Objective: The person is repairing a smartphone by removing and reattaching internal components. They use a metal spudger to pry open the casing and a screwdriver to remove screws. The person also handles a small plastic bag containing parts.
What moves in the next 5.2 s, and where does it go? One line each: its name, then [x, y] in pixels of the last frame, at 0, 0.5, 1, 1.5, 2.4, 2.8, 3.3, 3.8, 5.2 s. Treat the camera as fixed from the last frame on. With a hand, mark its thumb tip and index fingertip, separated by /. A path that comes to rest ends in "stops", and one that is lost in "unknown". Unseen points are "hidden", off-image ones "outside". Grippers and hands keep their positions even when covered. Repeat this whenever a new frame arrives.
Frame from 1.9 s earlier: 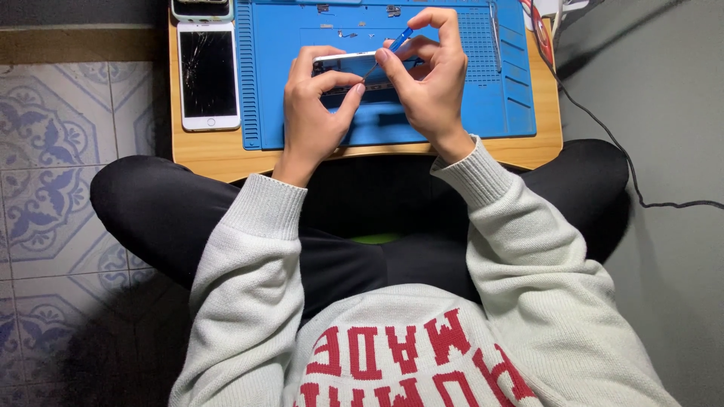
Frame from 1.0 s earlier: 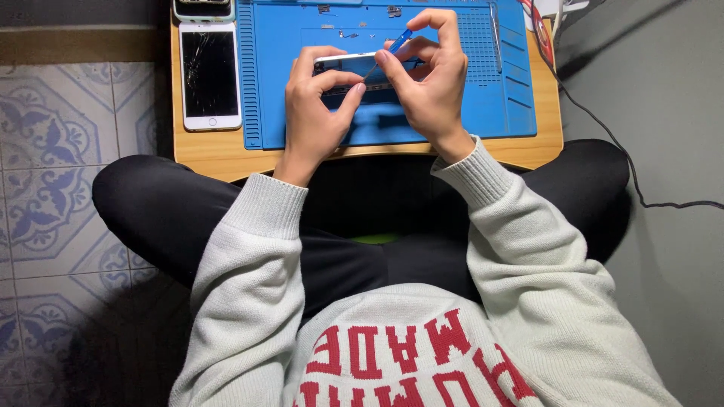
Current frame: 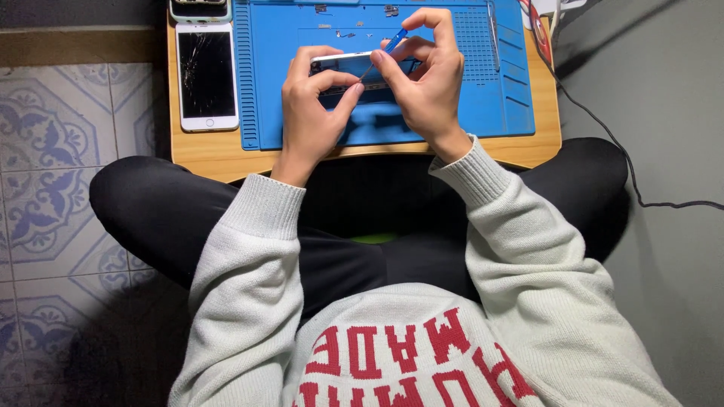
blue precision screwdriver: [390, 46] [390, 46] [390, 43] [386, 41] [335, 54] [334, 57] [329, 60] hidden hidden
left hand: [360, 82]/[359, 84] [362, 84]/[358, 82] [329, 97]/[306, 58] [319, 95]/[313, 52] [320, 94]/[313, 50] [319, 95]/[314, 51] [319, 94]/[314, 52] [317, 95]/[315, 52] [316, 94]/[314, 58]
right hand: [373, 49]/[403, 29] [373, 50]/[403, 30] [373, 46]/[403, 26] [369, 45]/[399, 23] [324, 60]/[339, 42] [322, 62]/[338, 44] [318, 62]/[333, 44] [313, 43]/[323, 39] [310, 41]/[315, 38]

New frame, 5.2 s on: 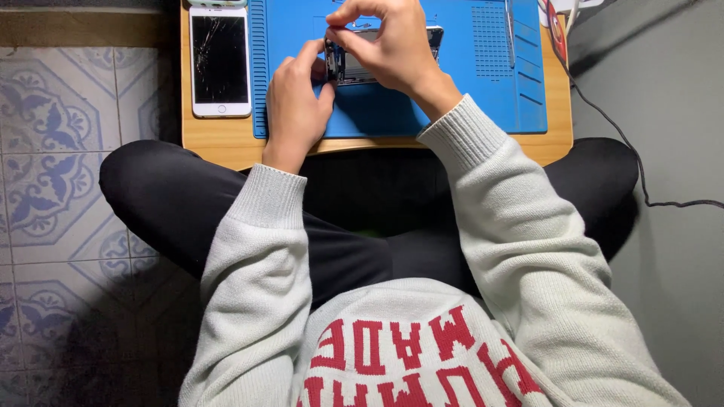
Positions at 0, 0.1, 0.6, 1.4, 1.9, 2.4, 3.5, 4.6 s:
left hand: [329, 84]/[328, 47] [329, 84]/[328, 49] [331, 83]/[327, 56] [332, 84]/[327, 58] [331, 85]/[326, 59] [333, 84]/[325, 60] [336, 82]/[325, 63] [334, 82]/[328, 58]

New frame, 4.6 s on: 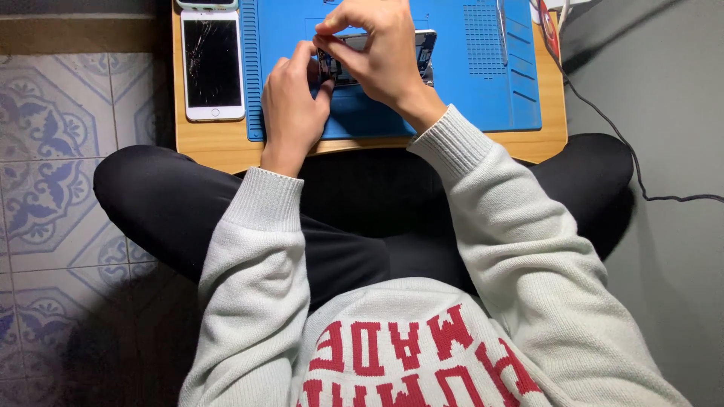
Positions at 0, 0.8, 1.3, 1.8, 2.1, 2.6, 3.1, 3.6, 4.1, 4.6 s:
left hand: [327, 82]/[319, 58] [331, 70]/[329, 45] [334, 55]/[324, 20] [331, 56]/[321, 19] [331, 58]/[322, 23] [343, 67]/[325, 20] [352, 74]/[323, 17] [351, 70]/[325, 17] [344, 67]/[327, 21] [347, 67]/[322, 12]
right hand: [311, 35]/[322, 31] [416, 33]/[415, 9] [417, 40]/[413, 53] [414, 53]/[406, 57] [411, 59]/[403, 63] [414, 55]/[406, 60] [412, 56]/[404, 60] [414, 54]/[405, 60] [412, 60]/[401, 29] [404, 62]/[400, 36]

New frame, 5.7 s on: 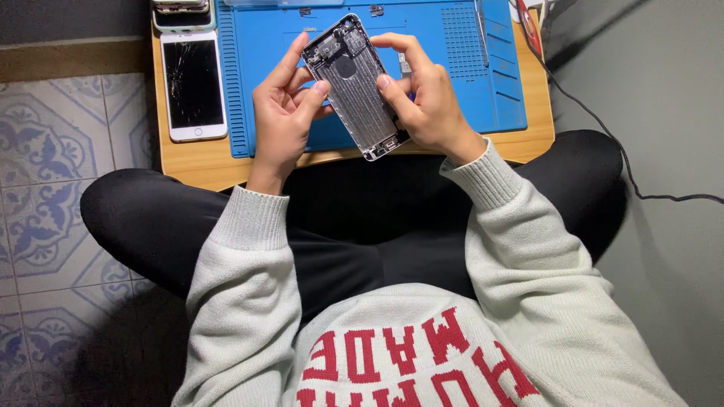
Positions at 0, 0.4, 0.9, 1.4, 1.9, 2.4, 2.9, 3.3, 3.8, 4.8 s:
silver phone rear housing: [356, 87] [356, 88] [357, 118] [339, 136] [344, 139] [347, 137] [345, 138] [344, 137] [345, 136] [355, 144]
left hand: [327, 83]/[302, 33] [327, 83]/[302, 33] [326, 84]/[321, 51] [341, 91]/[328, 70] [350, 96]/[337, 77] [355, 105]/[344, 68] [354, 102]/[343, 69] [348, 99]/[341, 66] [351, 102]/[343, 66] [363, 108]/[351, 71]
right hand: [379, 78]/[373, 43] [378, 79]/[372, 44] [378, 74]/[378, 59] [362, 94]/[362, 96] [361, 93]/[362, 104] [365, 88]/[367, 101] [364, 91]/[366, 103] [362, 91]/[365, 103] [365, 89]/[364, 100] [373, 95]/[370, 106]

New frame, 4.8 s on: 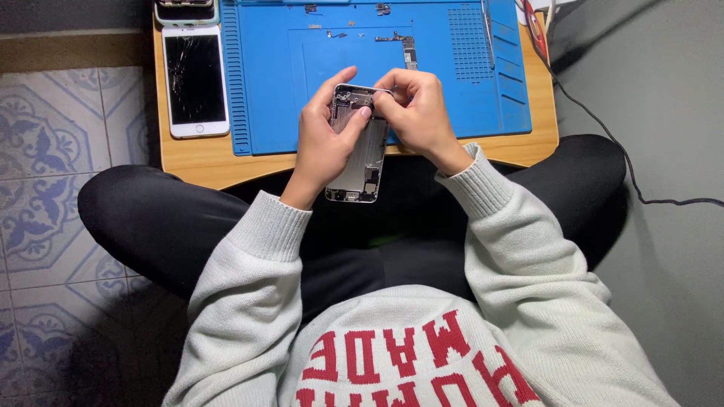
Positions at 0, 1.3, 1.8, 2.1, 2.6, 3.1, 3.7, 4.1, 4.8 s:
silver phone rear housing: [358, 144] [377, 150] [365, 127] [363, 98] stops
left hand: [367, 108]/[356, 70] [382, 120]/[364, 71] [365, 95]/[344, 55] [365, 69]/[347, 27] [357, 92]/[348, 69] [353, 94]/[344, 73] [340, 96]/[343, 67] [345, 101]/[345, 68] [347, 101]/[345, 68]
right hand: [377, 95]/[374, 106] [387, 88]/[387, 104] [384, 86]/[384, 90] [383, 83]/[386, 87] [395, 83]/[394, 85] [401, 75]/[397, 68] outside outside outside

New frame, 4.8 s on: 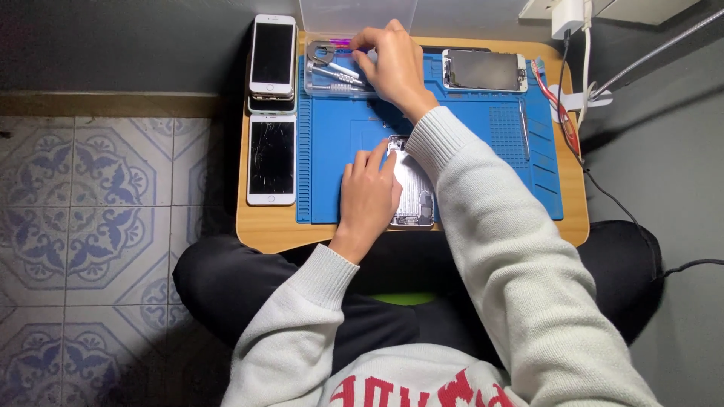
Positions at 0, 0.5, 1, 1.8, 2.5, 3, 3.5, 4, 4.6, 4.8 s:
metal tweezers: [525, 130] hidden hidden hidden [521, 104] [524, 96] [526, 99] [519, 104] [510, 107] [508, 107]
left hand: [393, 179]/[395, 152] [397, 173]/[396, 154] [397, 146]/[373, 181] [388, 167]/[384, 188] [407, 161]/[385, 189] [407, 162]/[389, 194] [399, 162]/[386, 191] [379, 170]/[385, 184] [403, 161]/[384, 192] [405, 163]/[380, 194]
right hand: [359, 53]/[355, 48] [454, 69]/[451, 77] [521, 96]/[534, 130] [517, 110]/[530, 110] [520, 111]/[528, 117] [526, 107]/[532, 110] [522, 97]/[527, 97] [512, 99]/[515, 103] [502, 105]/[504, 100] [500, 105]/[503, 99]

